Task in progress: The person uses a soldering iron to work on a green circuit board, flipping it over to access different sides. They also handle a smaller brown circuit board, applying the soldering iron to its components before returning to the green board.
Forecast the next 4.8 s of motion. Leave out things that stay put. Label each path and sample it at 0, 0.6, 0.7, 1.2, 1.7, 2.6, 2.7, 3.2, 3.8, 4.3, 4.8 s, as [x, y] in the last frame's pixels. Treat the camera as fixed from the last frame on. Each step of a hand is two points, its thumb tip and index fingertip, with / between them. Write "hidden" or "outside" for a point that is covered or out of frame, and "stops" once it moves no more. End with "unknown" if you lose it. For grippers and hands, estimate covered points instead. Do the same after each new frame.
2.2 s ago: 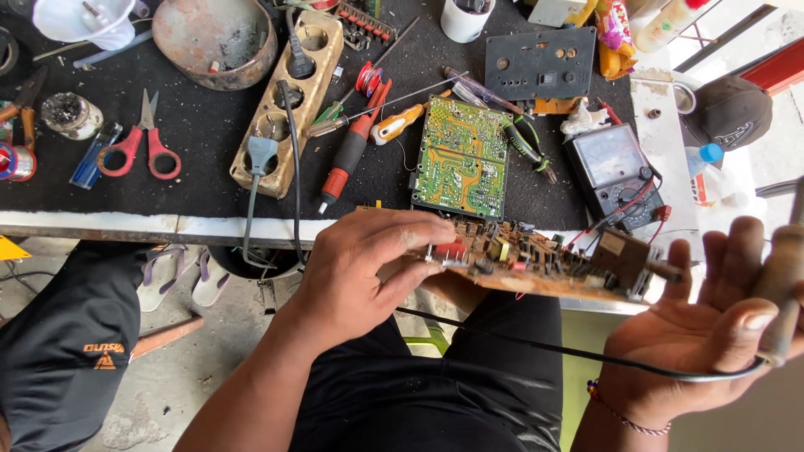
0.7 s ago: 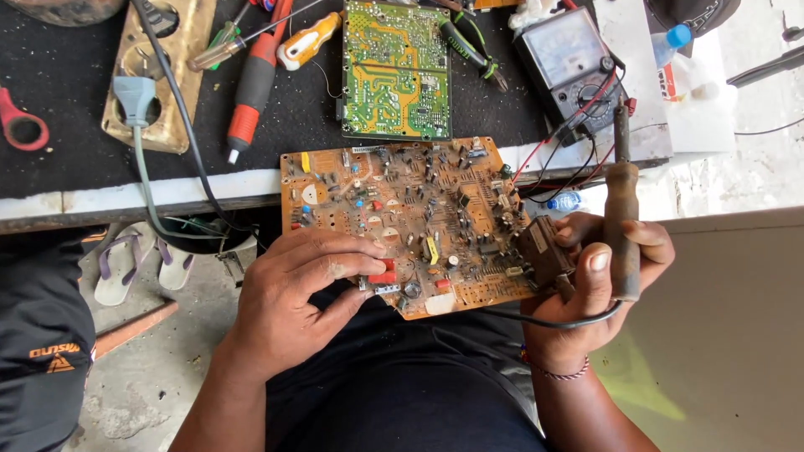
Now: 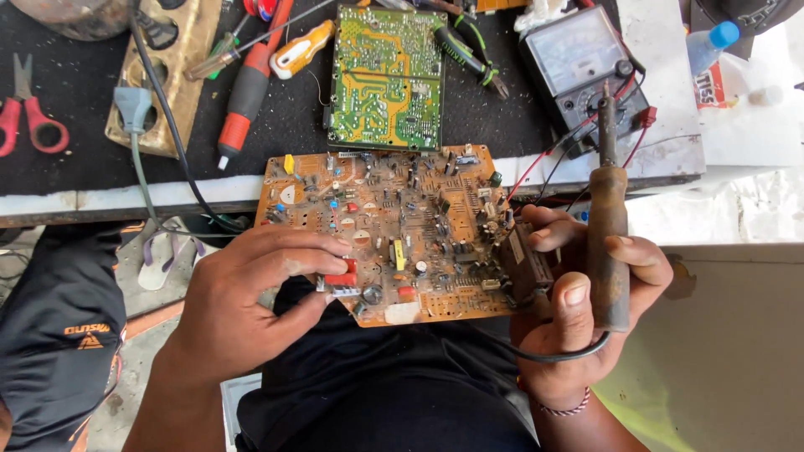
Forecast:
large brown and green circuit board: [392, 234] [395, 233] [391, 234] [370, 236] [366, 229] [369, 236] [370, 236] [362, 244] [359, 244] [360, 246] [371, 243]
wooden-handled soldering iron: [608, 211] [604, 189] [607, 197] [585, 211] [577, 206] [578, 221] [580, 222] [573, 232] [572, 232] [567, 240] [544, 261]
left hand: [328, 281]/[342, 272] [327, 277]/[339, 258] [331, 277]/[337, 259] [330, 282]/[339, 268] [328, 286]/[342, 268] [325, 293]/[341, 275] [324, 291]/[340, 275] [322, 294]/[335, 281] [321, 296]/[334, 283] [322, 298]/[337, 286] [341, 303]/[354, 300]
right hand: [572, 289]/[614, 255] [572, 266]/[608, 228] [574, 268]/[608, 233] [557, 267]/[594, 245] [549, 265]/[587, 249] [545, 282]/[588, 261] [541, 283]/[587, 259] [526, 294]/[579, 274] [523, 292]/[577, 274] [512, 300]/[566, 284] [486, 306]/[531, 288]

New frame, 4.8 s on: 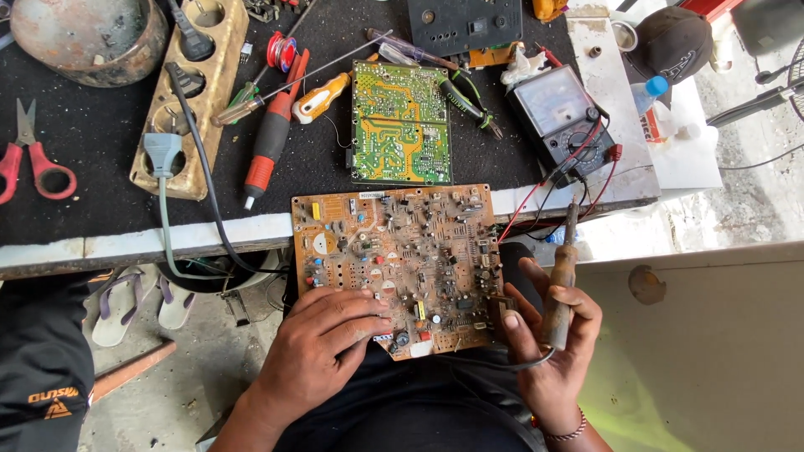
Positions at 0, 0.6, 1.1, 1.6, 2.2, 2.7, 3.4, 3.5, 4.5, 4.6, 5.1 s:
large brown and green circuit board: [402, 269] [400, 267] [400, 270] [394, 274] [393, 287] [396, 291] [403, 303] [402, 305] [407, 307] stops
wooden-handled soldering iron: [563, 274] [548, 270] [542, 272] [550, 286] [583, 279] [529, 231] [524, 240] [523, 241] [529, 242] stops
left hand: [374, 330]/[390, 325] [374, 329]/[386, 323] [371, 336]/[347, 268] [300, 287]/[253, 246] [319, 325]/[314, 285] [330, 340]/[330, 307] [331, 361]/[329, 343] [335, 362]/[334, 338] [340, 368]/[338, 337] [339, 366]/[339, 337] [346, 354]/[348, 344]
right hand: [513, 319]/[555, 298] [489, 318]/[535, 293] [490, 316]/[527, 294] [494, 326]/[536, 312] [517, 325]/[564, 314] [459, 280]/[514, 282] [456, 291]/[511, 292] [456, 292]/[510, 293] [462, 298]/[519, 295] [464, 298]/[519, 295] [468, 298]/[524, 295]

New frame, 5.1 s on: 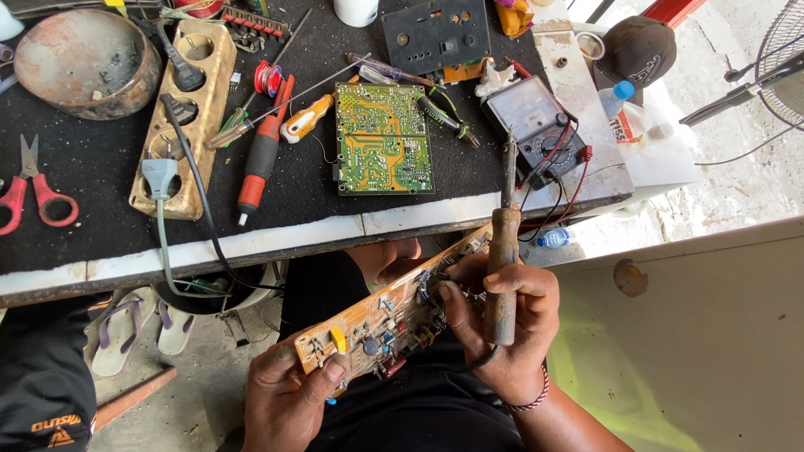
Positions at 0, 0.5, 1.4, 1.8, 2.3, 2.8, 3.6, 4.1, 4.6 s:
large brown and green circuit board: [398, 309] [391, 295] [424, 247] [427, 161] [410, 166] [409, 113] [370, 170] [369, 195] [371, 204]
wooden-handled soldering iron: [505, 239] [531, 233] [584, 214] [637, 137] [623, 117] [611, 82] [547, 170] [520, 215] [523, 226]
left hand: [340, 360]/[341, 350] [313, 353]/[315, 327] [296, 246]/[295, 211] [290, 152]/[282, 127] [272, 179]/[261, 152] [277, 115]/[263, 108] [375, 233]/[374, 211] [365, 262]/[368, 248] [368, 268]/[377, 257]
right hand: [449, 296]/[497, 288] [466, 287]/[516, 285] [554, 263]/[608, 239] [570, 182]/[638, 184] [552, 167]/[627, 166] [536, 125]/[611, 122] [495, 215]/[541, 206] [479, 250]/[508, 256] [474, 260]/[509, 263]

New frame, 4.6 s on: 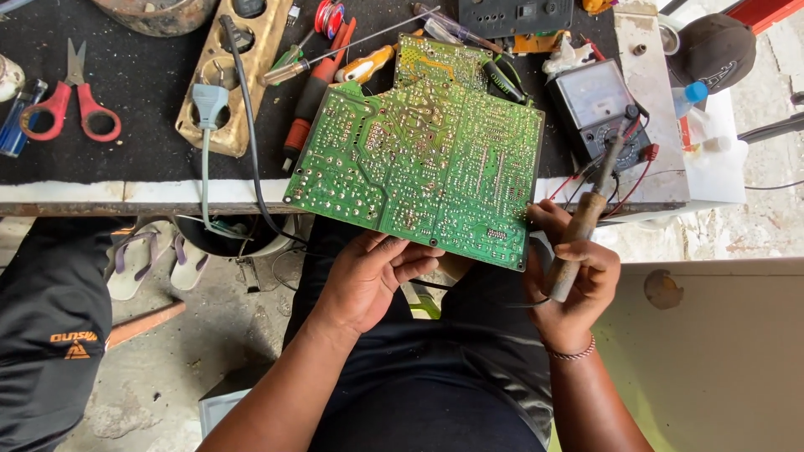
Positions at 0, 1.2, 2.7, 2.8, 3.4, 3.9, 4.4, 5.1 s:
wooden-handled soldering iron: [585, 216] [532, 305] [468, 322] [472, 319] [482, 312] [473, 316] [464, 314] [464, 315]
right hand: [522, 244]/[563, 252] [537, 349]/[543, 309] [461, 359]/[471, 316] [468, 359]/[479, 314] [484, 349]/[492, 299] [470, 354]/[482, 311] [459, 352]/[471, 315] [459, 351]/[469, 315]

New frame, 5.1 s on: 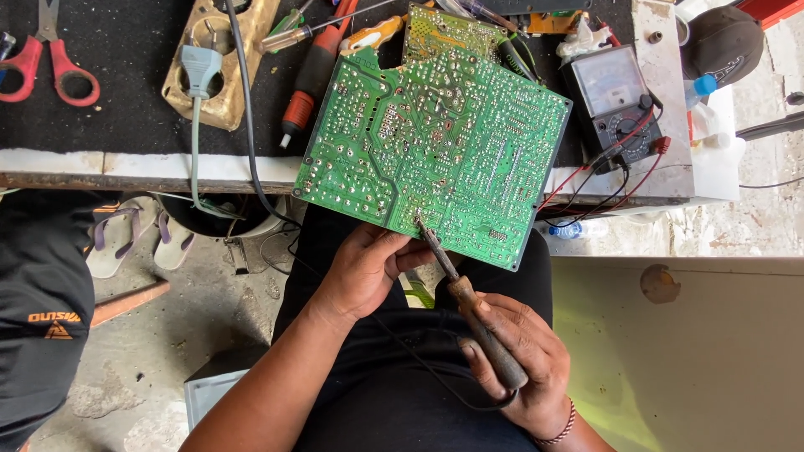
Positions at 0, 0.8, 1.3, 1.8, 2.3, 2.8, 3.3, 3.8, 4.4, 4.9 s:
left hand: [406, 233]/[416, 225] [413, 234]/[422, 228] [412, 233]/[409, 258] [407, 233]/[408, 230] [404, 235]/[394, 243] [414, 235]/[389, 261] [418, 231]/[426, 240] [416, 232]/[427, 236] [415, 230]/[423, 245] [414, 232]/[424, 241]
right hand: [465, 345]/[479, 309] [465, 342]/[479, 305] [464, 343]/[477, 307] [463, 340]/[472, 307] [462, 339]/[475, 305] [464, 340]/[480, 304] [465, 340]/[480, 304] [466, 341]/[480, 303] [484, 346]/[497, 309] [475, 340]/[485, 306]

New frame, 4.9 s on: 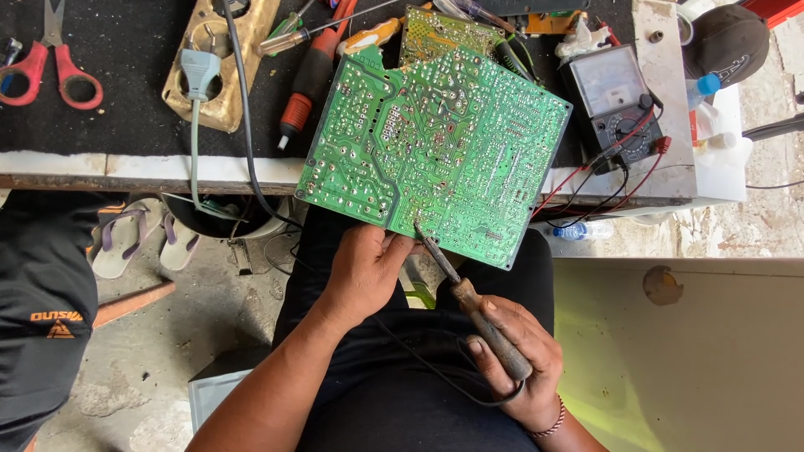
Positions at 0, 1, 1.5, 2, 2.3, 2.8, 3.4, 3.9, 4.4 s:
large brown and green circuit board: [436, 152] [435, 152] [437, 150] [436, 156] [443, 168] [445, 164] [446, 161] [455, 167] [465, 164]
wooden-handled soldering iron: [475, 306] [474, 307] [475, 308] [531, 291] [553, 242] [557, 230] [552, 231] [560, 232] [561, 232]
left hand: [412, 233]/[422, 242] [413, 235]/[416, 245] [404, 239]/[383, 254] [416, 240]/[396, 263] [436, 247]/[446, 235] [440, 240]/[456, 233] [435, 239]/[446, 232] [445, 241]/[454, 242] [439, 225]/[457, 244]
right hand: [472, 341]/[482, 306] [471, 338]/[482, 307] [472, 339]/[482, 308] [512, 335]/[525, 306] [492, 282]/[529, 275] [509, 261]/[537, 264] [505, 259]/[532, 263] [511, 260]/[540, 259] [521, 266]/[545, 261]

